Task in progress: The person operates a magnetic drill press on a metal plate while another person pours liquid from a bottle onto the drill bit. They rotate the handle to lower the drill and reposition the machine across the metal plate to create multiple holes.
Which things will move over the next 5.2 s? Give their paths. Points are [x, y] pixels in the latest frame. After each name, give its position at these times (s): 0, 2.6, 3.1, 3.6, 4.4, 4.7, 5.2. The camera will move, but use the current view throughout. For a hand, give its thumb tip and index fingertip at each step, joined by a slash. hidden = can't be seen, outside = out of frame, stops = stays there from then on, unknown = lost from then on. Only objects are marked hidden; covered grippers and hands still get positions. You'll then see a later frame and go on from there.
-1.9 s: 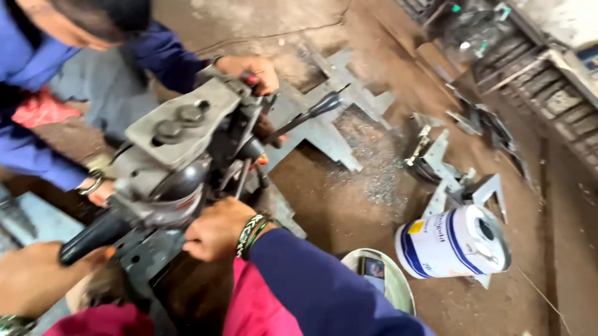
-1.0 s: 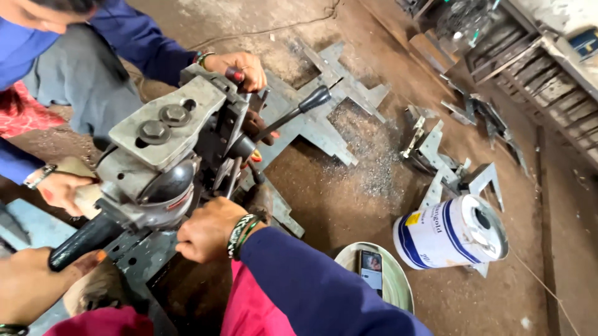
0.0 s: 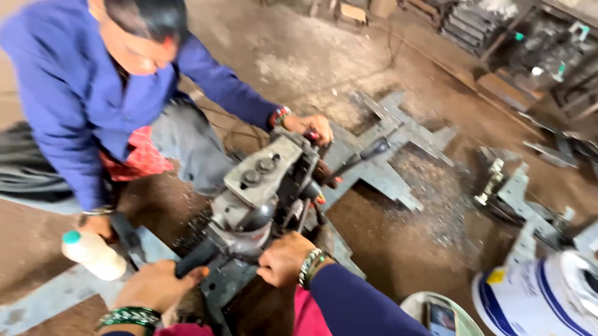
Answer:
magnetic drill press: [262, 196] [247, 191] [231, 195] [235, 197] [248, 195] [259, 190] [265, 181]
left hand: [203, 269]/[174, 280] [293, 135]/[288, 139] [292, 133]/[286, 137] [292, 140]/[288, 143] [202, 281]/[192, 282] [204, 259]/[181, 270] [210, 254]/[186, 265]

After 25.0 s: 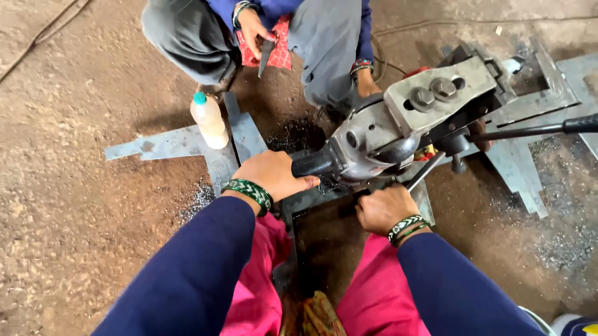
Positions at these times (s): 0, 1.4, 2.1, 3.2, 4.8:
magnetic drill press: [415, 123] [415, 118] [415, 124] [410, 136] hidden
left hand: [318, 178]/[282, 171] [318, 181]/[283, 172] [317, 182]/[290, 171] [317, 190]/[296, 176] [276, 163]/[272, 158]
right hand: [358, 203]/[372, 208] [358, 203]/[372, 210] [356, 204]/[369, 210] [357, 210]/[366, 214] [272, 133]/[275, 133]

